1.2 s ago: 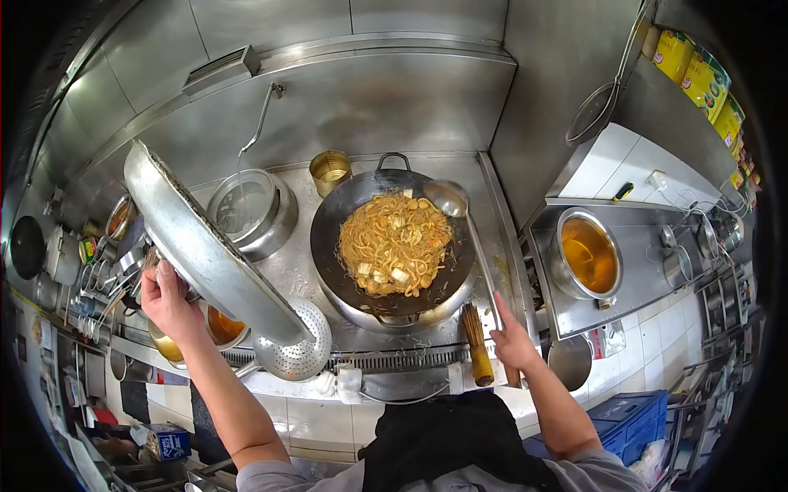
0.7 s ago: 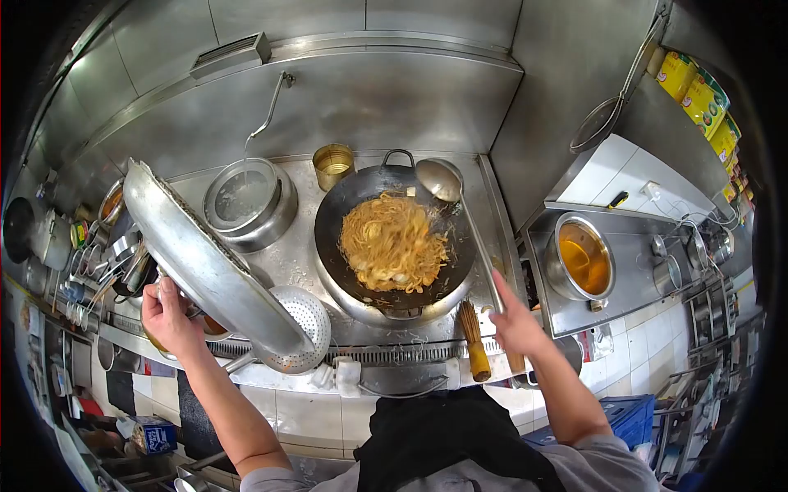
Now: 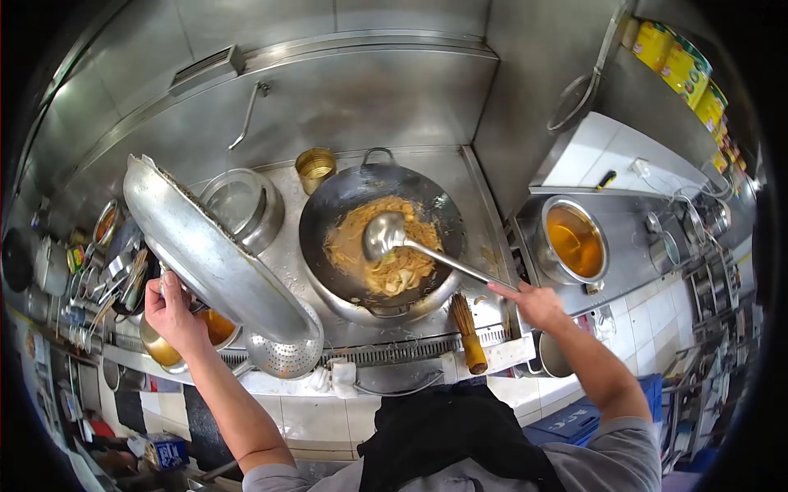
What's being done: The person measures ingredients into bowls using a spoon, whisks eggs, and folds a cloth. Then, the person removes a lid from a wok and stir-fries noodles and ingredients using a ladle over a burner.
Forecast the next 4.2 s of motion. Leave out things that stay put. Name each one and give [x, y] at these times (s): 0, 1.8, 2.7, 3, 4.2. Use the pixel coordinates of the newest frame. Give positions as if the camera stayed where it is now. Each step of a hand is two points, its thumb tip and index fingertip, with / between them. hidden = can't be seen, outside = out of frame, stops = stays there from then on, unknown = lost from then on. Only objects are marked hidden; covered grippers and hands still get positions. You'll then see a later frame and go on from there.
long steel ladle with wooden grip: [443, 260] [545, 386] hidden hidden hidden
left hand: [167, 273]/[170, 292] [529, 384]/[528, 369] [608, 471]/[607, 470] [607, 470]/[606, 467] [605, 466]/[602, 464]
right hand: [526, 304]/[491, 288] [534, 474]/[544, 464] outside outside outside

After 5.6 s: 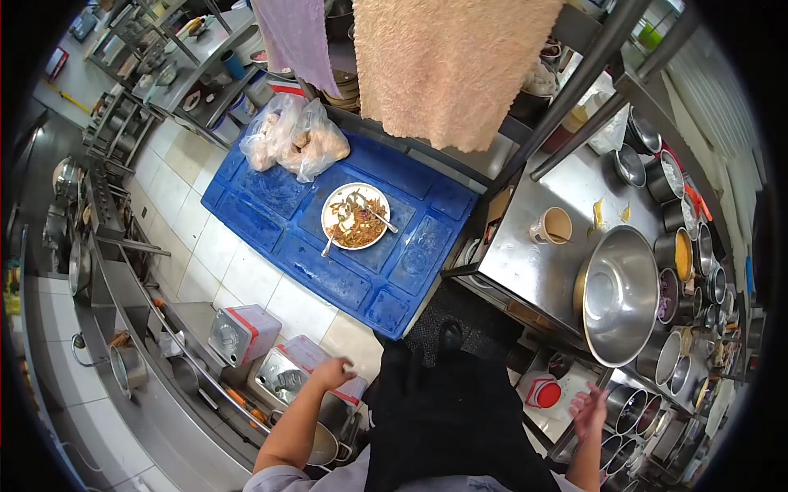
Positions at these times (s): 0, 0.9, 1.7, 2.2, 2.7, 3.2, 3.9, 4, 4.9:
large steel mixing bowl: [619, 295] [593, 342] [386, 308] [368, 255] [356, 259] stops
left hand: [354, 373]/[350, 364] [324, 426]/[325, 420] [296, 488]/[293, 480] outside outside outside outside outside outside
right hand: [609, 388]/[591, 383] [592, 394]/[589, 386] [423, 340]/[421, 334] [402, 285]/[401, 287] [391, 365]/[386, 362] outside/[385, 487] outside outside [453, 407]/[454, 400]

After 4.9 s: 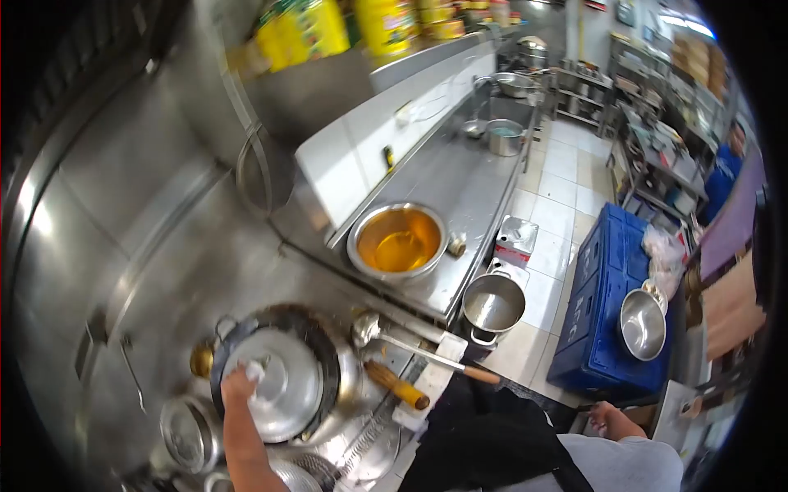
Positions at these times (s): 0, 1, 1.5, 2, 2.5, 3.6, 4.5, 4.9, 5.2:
large metal wok lid: [273, 384] [451, 212] [432, 203] stops
long steel ladle with wooden grip: [421, 352] [421, 352] [413, 351] [371, 350] [338, 437] [329, 418] [340, 387] [313, 336] [295, 379]
black two-handled wok: [278, 375] [278, 375] [278, 375] [278, 375] [274, 389] [280, 403] [264, 388] stops
folded white cloth: [254, 370] [457, 180] [386, 356] [299, 453] [310, 462] [309, 467] [303, 439] [316, 480] outside
left hand: [257, 380]/[241, 365] [459, 185]/[445, 181] [387, 368]/[369, 356] [287, 450]/[303, 438] [304, 444]/[305, 441] [319, 451]/[317, 447] [305, 426]/[305, 425] [311, 469]/[326, 461] outside
right hand: [582, 412]/[582, 413] [576, 342]/[573, 337] [469, 386]/[471, 379] [427, 397]/[413, 376] [415, 461]/[373, 442] [399, 432]/[360, 417] [410, 405]/[371, 395] [358, 368]/[327, 350] [324, 411]/[304, 387]

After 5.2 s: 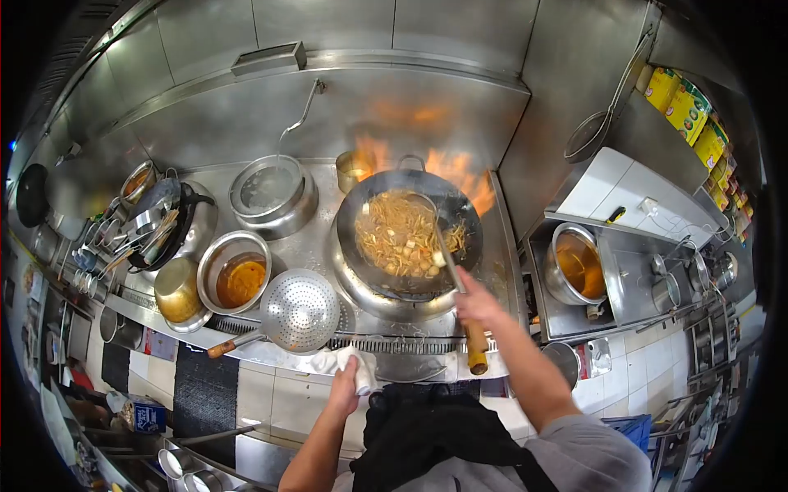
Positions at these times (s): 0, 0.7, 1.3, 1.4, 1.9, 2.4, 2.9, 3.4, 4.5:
long steel ladle with wooden grip: [446, 256] [452, 267] [482, 258] [473, 279] [470, 292] [461, 284] [465, 291] [483, 282] [477, 258]
black two-handled wok: [409, 234] [409, 234] [409, 234] [409, 234] [409, 266] [407, 275] [411, 266] [408, 236] [409, 238]
folded white cloth: [358, 369] [391, 345] [395, 321] [401, 308] [380, 357] [377, 366] [388, 353] [403, 299] [351, 356]
left hand: [350, 357]/[363, 361] [378, 330]/[396, 337] [382, 304]/[402, 312] [388, 292]/[405, 300] [387, 351]/[387, 348] [387, 365]/[385, 352] [399, 349]/[398, 336] [404, 287]/[410, 296] [358, 370]/[347, 347]
right hand: [455, 299]/[458, 269] [519, 301]/[487, 283] [521, 324]/[509, 290] [522, 347]/[509, 310] [527, 350]/[501, 318] [513, 337]/[490, 309] [509, 348]/[488, 316] [518, 335]/[505, 307] [489, 307]/[492, 273]

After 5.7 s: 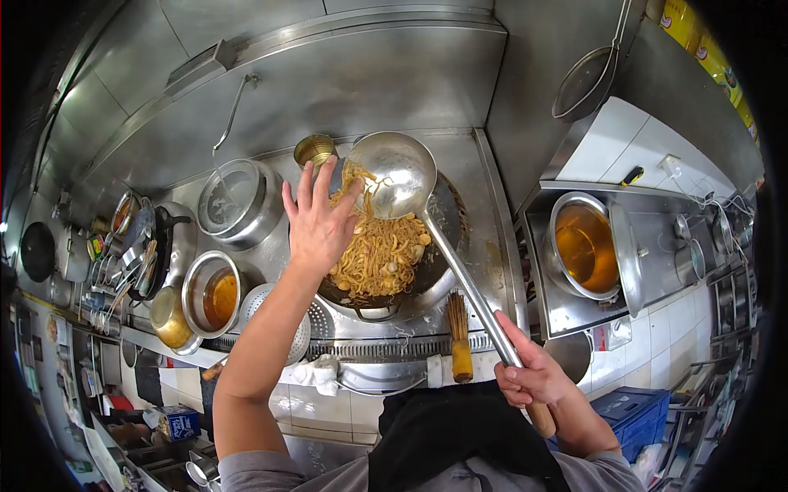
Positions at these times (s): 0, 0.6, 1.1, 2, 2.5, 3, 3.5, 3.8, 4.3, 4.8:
long steel ladle with wooden grip: [458, 271] [442, 303] [443, 316] [441, 260] [410, 271] [456, 271] [281, 443] outside outside outside
left hand: [349, 221]/[359, 185] [388, 259]/[388, 246] [365, 271]/[373, 270] [291, 394]/[290, 377] [269, 400]/[265, 385] [323, 449]/[317, 439] outside outside stops
right hand: [505, 376]/[499, 318] [482, 379]/[471, 335] [478, 382]/[467, 344] [457, 322]/[458, 280] [442, 350]/[441, 295] [506, 332]/[494, 298] [373, 475]/[340, 434] outside outside outside

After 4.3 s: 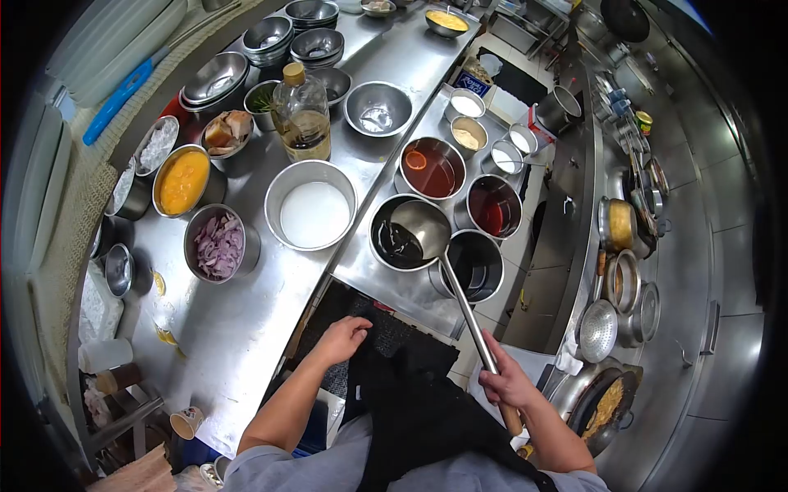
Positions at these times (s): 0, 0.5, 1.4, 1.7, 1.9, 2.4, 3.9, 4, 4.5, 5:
long steel ladle with wooden grip: [462, 301] [518, 295] [655, 451] [655, 461] [612, 440] [625, 457] outside outside outside [615, 457]
folded white cloth: [569, 362] [569, 362] [569, 362] [571, 364] [572, 364] [616, 367] [532, 459] [538, 455] [579, 403] [592, 411]
left hand: [364, 333]/[368, 325] [356, 326]/[361, 319] [571, 386]/[579, 380] [569, 370]/[582, 361] [570, 370]/[581, 364] [628, 369]/[617, 371] [534, 475]/[527, 463] [540, 471]/[532, 460] [591, 406]/[582, 406] [605, 407]/[593, 416]
right hand: [481, 380]/[484, 336] [534, 398]/[533, 348] [623, 490]/[636, 473] [617, 487]/[635, 482] [581, 465]/[598, 461] [608, 469]/[608, 469] outside outside outside [592, 472]/[603, 472]

